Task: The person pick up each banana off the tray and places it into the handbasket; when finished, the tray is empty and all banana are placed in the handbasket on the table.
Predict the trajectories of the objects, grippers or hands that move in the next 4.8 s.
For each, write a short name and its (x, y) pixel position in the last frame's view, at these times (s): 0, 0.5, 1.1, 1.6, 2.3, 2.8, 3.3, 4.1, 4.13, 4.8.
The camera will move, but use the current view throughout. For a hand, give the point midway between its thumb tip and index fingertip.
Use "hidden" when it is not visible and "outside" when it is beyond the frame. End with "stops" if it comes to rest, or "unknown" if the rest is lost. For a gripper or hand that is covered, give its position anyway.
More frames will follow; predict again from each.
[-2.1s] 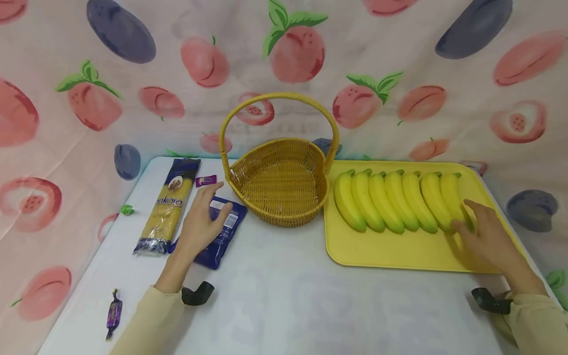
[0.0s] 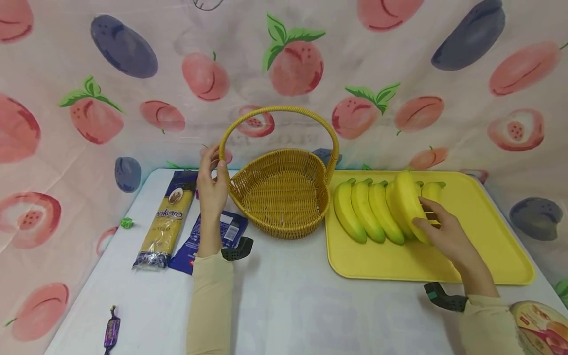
yellow banana: (409, 205) (378, 204) (341, 209) (312, 200) (284, 200) (267, 198) (254, 204) (256, 206) stops
right hand: (416, 207) (387, 214) (352, 219) (321, 208) (285, 197) (268, 198) (256, 206) (258, 207) (258, 207) (269, 200)

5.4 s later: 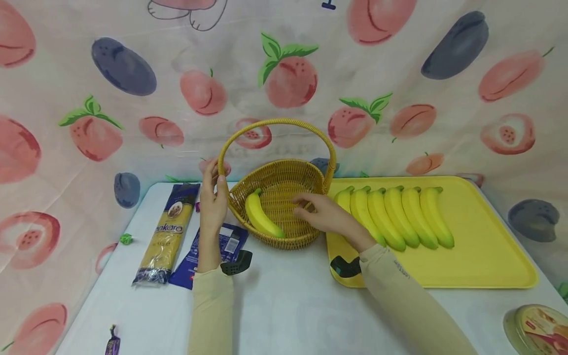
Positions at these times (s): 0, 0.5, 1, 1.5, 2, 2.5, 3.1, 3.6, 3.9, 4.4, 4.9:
yellow banana: (434, 216) (434, 216) (434, 216) (434, 216) (434, 216) (431, 214) (432, 209) (428, 204) (422, 202) (400, 203) (372, 208)
right hand: (294, 207) (321, 206) (364, 203) (405, 199) (433, 200) (436, 207) (439, 205) (433, 199) (426, 197) (405, 204) (380, 212)

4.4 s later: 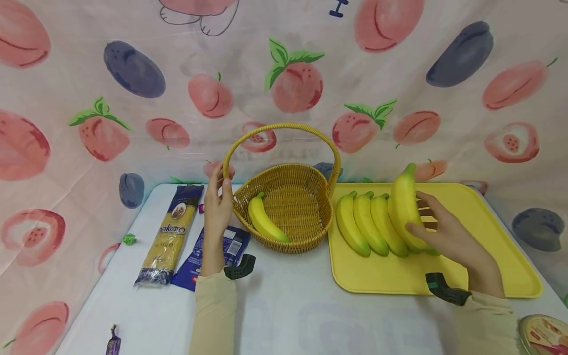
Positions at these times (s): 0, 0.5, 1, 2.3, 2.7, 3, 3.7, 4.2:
yellow banana: (406, 207) (378, 211) (350, 217) (303, 200) (291, 197) (284, 199) (279, 208) (277, 213)
right hand: (408, 209) (384, 217) (358, 225) (303, 195) (290, 190) (284, 192) (279, 205) (278, 211)

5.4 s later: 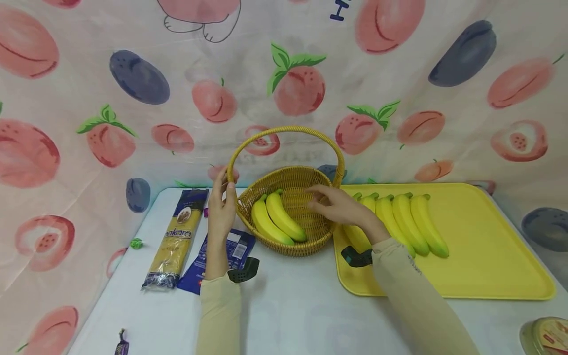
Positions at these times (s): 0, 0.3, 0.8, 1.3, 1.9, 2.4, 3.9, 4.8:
yellow banana: (426, 225) (426, 225) (426, 225) (426, 225) (426, 225) (425, 224) (386, 216) (341, 218)
right hand: (308, 199) (325, 201) (362, 203) (405, 200) (425, 208) (426, 213) (386, 208) (347, 219)

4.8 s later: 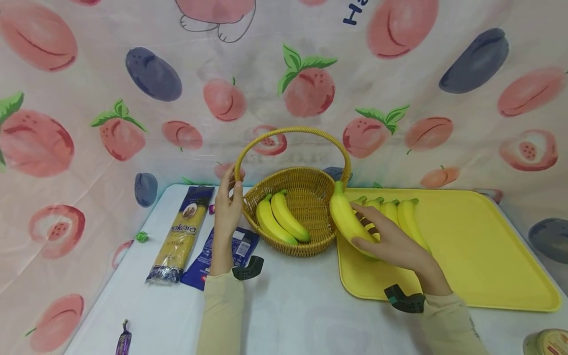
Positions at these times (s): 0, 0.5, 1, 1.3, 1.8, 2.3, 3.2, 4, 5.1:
yellow banana: (348, 219) (329, 210) (318, 203) (312, 202) (304, 201) (302, 207) (300, 212) stops
right hand: (352, 221) (332, 209) (318, 197) (311, 195) (302, 192) (300, 198) (297, 201) (304, 194) (363, 201)

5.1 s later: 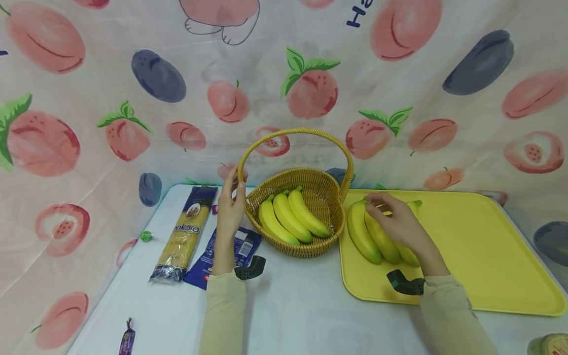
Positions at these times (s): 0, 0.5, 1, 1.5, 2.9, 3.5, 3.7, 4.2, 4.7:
yellow banana: (412, 217) (412, 217) (412, 217) (414, 234) (398, 232) (377, 235) (366, 236) (351, 232) (332, 227)
right hand: (365, 203) (401, 207) (415, 214) (414, 218) (399, 216) (377, 223) (368, 226) (353, 226) (333, 220)

